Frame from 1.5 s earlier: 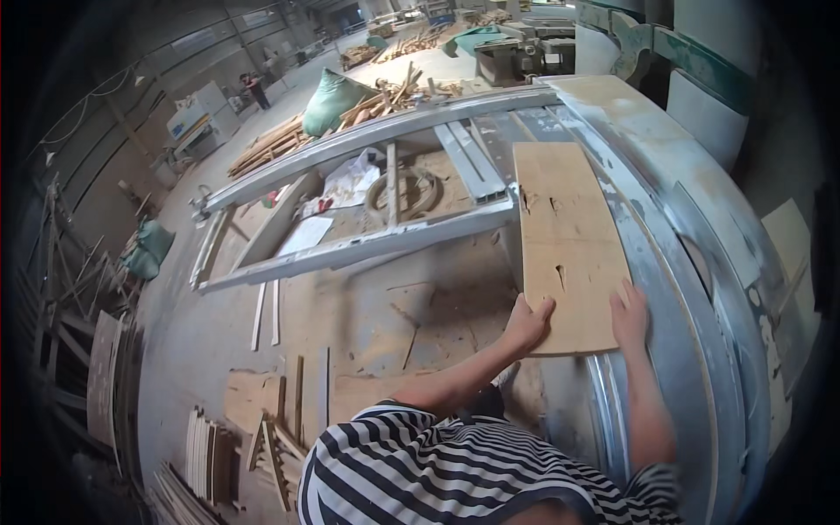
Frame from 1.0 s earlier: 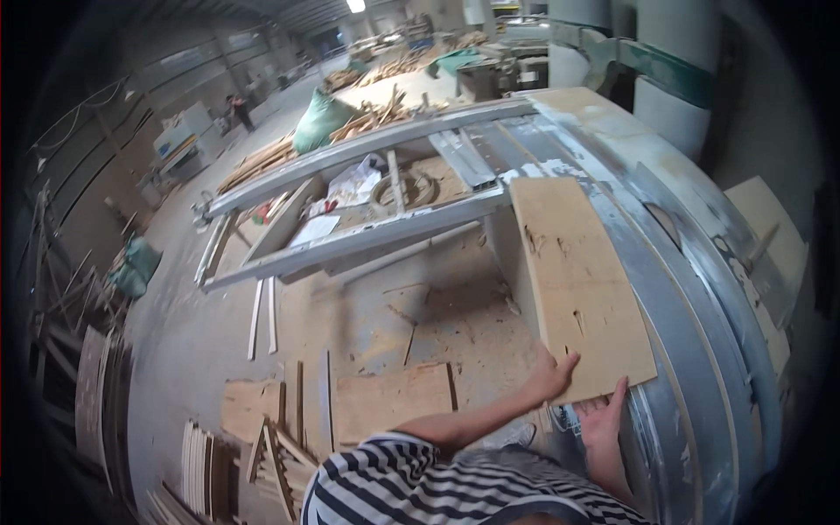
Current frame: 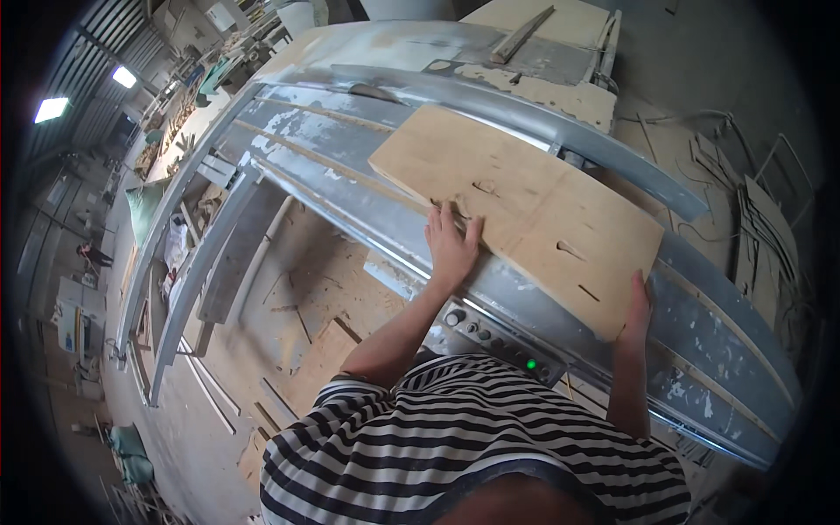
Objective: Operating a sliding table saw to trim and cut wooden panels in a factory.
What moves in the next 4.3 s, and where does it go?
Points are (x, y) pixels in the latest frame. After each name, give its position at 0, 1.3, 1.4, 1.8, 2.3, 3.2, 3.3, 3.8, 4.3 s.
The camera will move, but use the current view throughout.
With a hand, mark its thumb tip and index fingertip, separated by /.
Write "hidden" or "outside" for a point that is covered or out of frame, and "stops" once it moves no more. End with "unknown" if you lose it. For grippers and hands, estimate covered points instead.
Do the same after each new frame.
wide knotted wooden board: (522, 210) (524, 167) (523, 168) (490, 152) (474, 146) (437, 130) (432, 128) (413, 122) (396, 116)
left hand: (475, 222)/(446, 203) (483, 185)/(457, 173) (480, 185)/(454, 173) (445, 169)/(422, 159) (333, 220)/(331, 232) stops
right hand: (638, 273)/(630, 262) (623, 220)/(614, 220) (621, 220)/(613, 220) (581, 198)/(575, 200) (562, 190)/(559, 189) (508, 166)/(504, 165) (500, 164)/(497, 162) (470, 152)/(467, 151) (440, 143)/(439, 143)

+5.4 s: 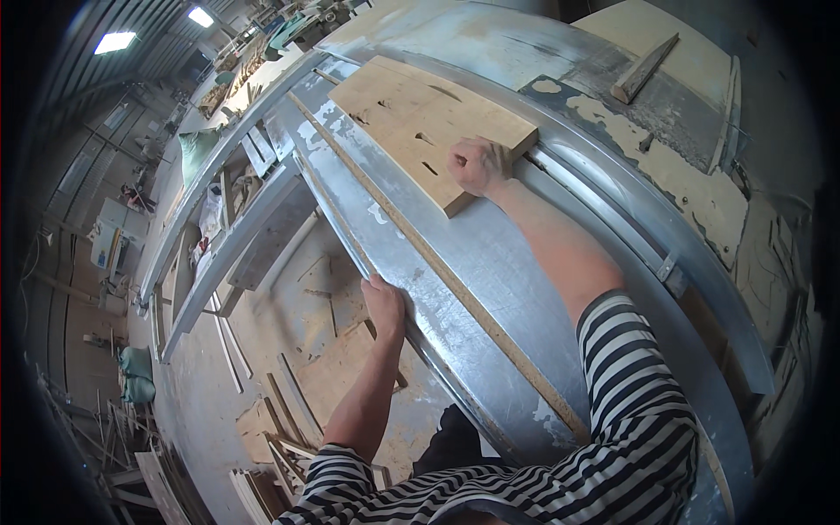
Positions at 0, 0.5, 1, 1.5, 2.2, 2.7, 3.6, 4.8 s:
wide knotted wooden board: (427, 123) (413, 116) (409, 112) (406, 111) (410, 110) (399, 103) (362, 103) (324, 120)
narrow wooden strip: hidden hidden hidden hidden hidden hidden (375, 64) (337, 84)
left hand: (373, 274)/(380, 278) (379, 277)/(376, 276) (456, 185)/(438, 162) (452, 182)/(440, 159) (483, 167)/(461, 138) (464, 151)/(440, 124) (417, 155)/(407, 124) (336, 156)/(329, 155)
right hand: (454, 153)/(460, 160) (439, 143)/(443, 148) (451, 141)/(454, 147) (541, 131)/(509, 106) (521, 132)/(494, 108) (505, 119)/(474, 95) (429, 78)/(411, 66) (363, 128)/(366, 99)

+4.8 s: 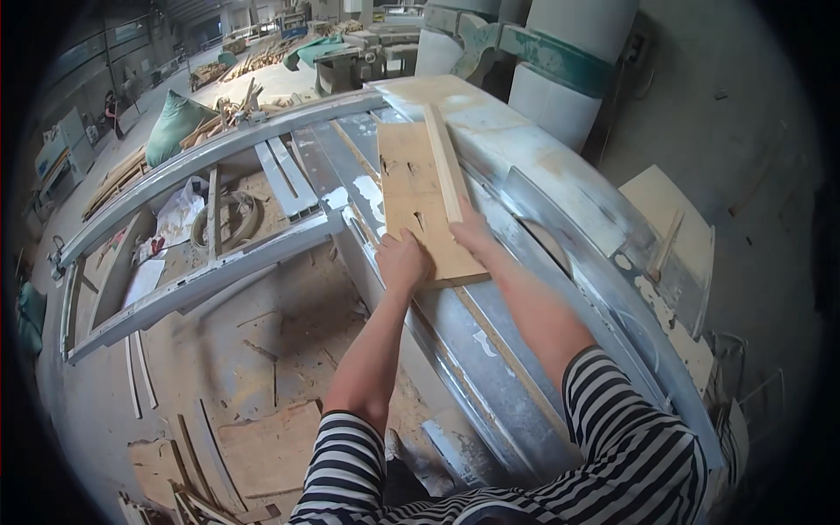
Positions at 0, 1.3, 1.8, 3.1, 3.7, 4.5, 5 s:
wide knotted wooden board: (417, 197) (502, 323) (514, 325) (641, 440) (642, 420) (647, 402) (634, 384)
narrow wooden strip: (444, 164) outside hidden hidden hidden outside outside
left hand: (415, 246)/(404, 239) outside (407, 470)/(391, 453) (620, 424)/(623, 408) (613, 415)/(600, 395) (612, 389)/(601, 371) (588, 363)/(580, 343)
right hand: (455, 228)/(462, 195) (580, 364)/(589, 341) (586, 371)/(595, 355) (664, 486)/(676, 473) (671, 474)/(684, 459) (683, 459)/(675, 453) (672, 445)/(666, 439)

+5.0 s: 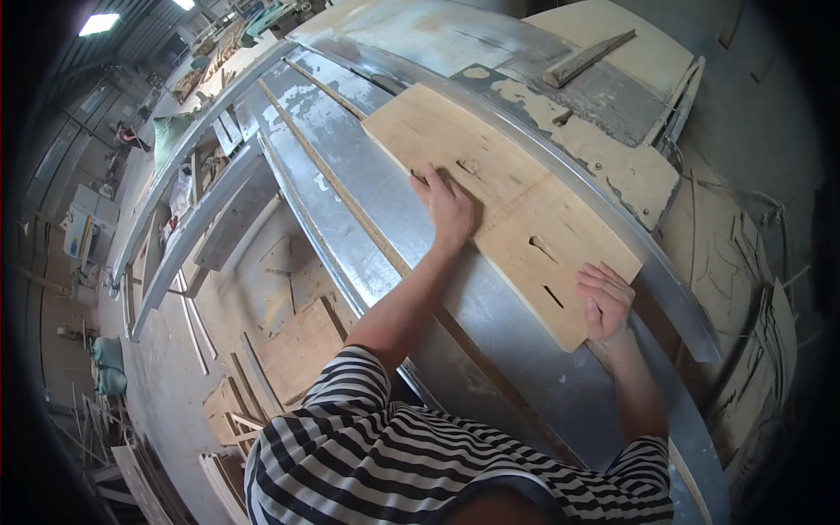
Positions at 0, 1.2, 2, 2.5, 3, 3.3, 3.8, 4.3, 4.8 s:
wide knotted wooden board: (499, 199) (441, 155) (412, 124) (401, 115) (404, 118) (399, 115) (388, 105) (371, 97) (366, 92)
left hand: (448, 184)/(428, 164) (515, 278)/(484, 229) (467, 229)/(440, 191) (441, 208)/(430, 175) (466, 198)/(450, 161) (468, 192)/(454, 157) (446, 172)/(424, 140) (427, 155)/(404, 126) (415, 144)/(395, 117)
right hand: (590, 298)/(583, 286) (518, 220)/(511, 212) (464, 173)/(461, 169) (444, 157)/(447, 157) (513, 155)/(483, 120) (517, 156)/(487, 122) (495, 141)/(466, 107) (471, 123)/(444, 94) (462, 118)/(438, 92)

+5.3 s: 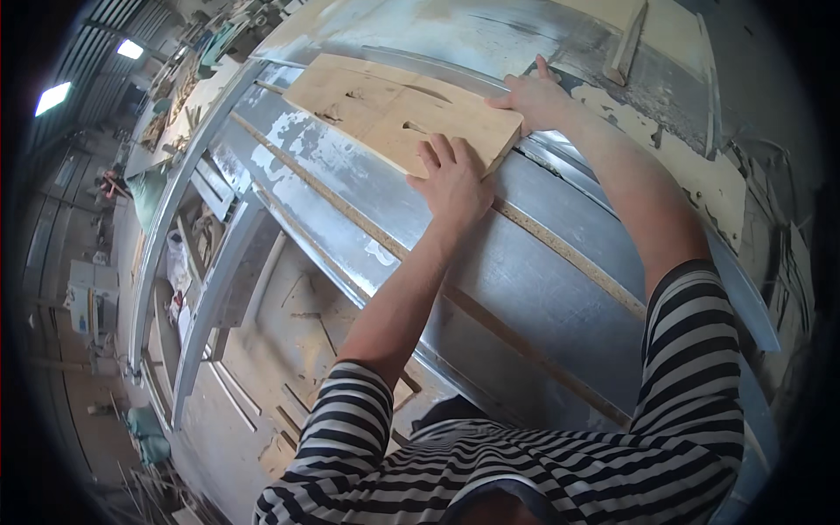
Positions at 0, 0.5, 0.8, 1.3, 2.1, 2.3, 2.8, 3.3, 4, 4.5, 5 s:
wide knotted wooden board: (400, 112) (397, 110) (387, 108) (370, 101) (318, 97) (306, 99) (255, 135) (264, 145) (287, 268) (311, 238) (322, 221)
narrow wooden strip: hidden hidden hidden hidden (260, 62) (251, 66) (243, 80) (166, 160) (172, 483) (311, 489) (306, 499)
left hand: (484, 181)/(454, 143) (482, 181)/(453, 143) (470, 172)/(440, 137) (447, 160)/(419, 127) (413, 136)/(395, 117) (401, 149)/(382, 123) (303, 151)/(277, 148) (310, 150)/(287, 147) (348, 367)/(357, 350) (356, 432)/(368, 428) (325, 487)/(331, 491)
right hand: (530, 131)/(488, 105) (529, 129)/(489, 103) (517, 127)/(478, 98) (495, 113)/(455, 88) (399, 78)/(380, 63) (381, 72)/(370, 60) (363, 81)/(362, 54) (356, 101)/(364, 100) (383, 406)/(382, 381) (343, 244)/(358, 200) (342, 214)/(360, 179)

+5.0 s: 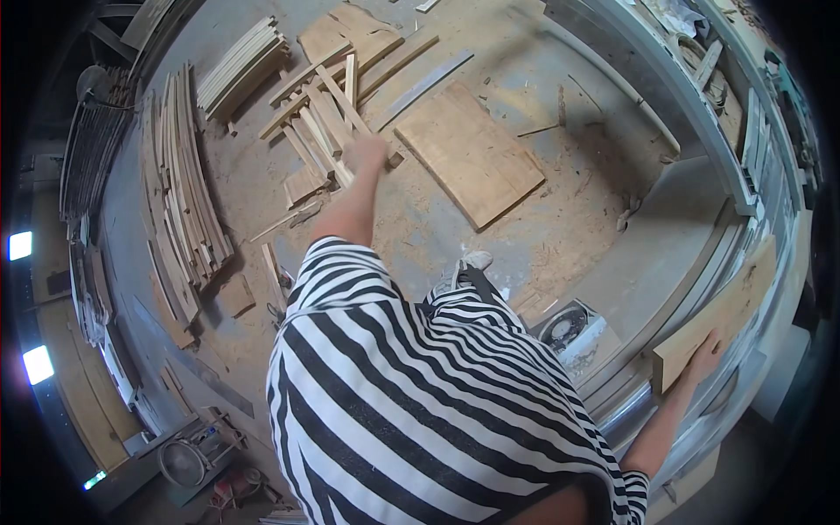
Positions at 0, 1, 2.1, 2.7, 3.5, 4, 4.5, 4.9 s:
wide knotted wooden board: (722, 315) (695, 381) (595, 506) (605, 509) (625, 510) (638, 503) (645, 496) (656, 489)
narrow wooden strip: (473, 230) (407, 189) hidden hidden hidden hidden hidden hidden
left hand: (379, 138)/(367, 141) (622, 400)/(639, 385) (585, 478)/(603, 476) (595, 487)/(619, 478) (616, 471)/(639, 455) (634, 458)/(656, 444) (653, 440)/(673, 422) (633, 445)/(654, 434)
right hand: (716, 328)/(721, 338) (647, 405)/(654, 414) (503, 516)/outside (530, 524)/(535, 524) (534, 515)/(550, 513) (548, 508)/(567, 505) (565, 499)/(586, 496) (585, 490)/(606, 487)

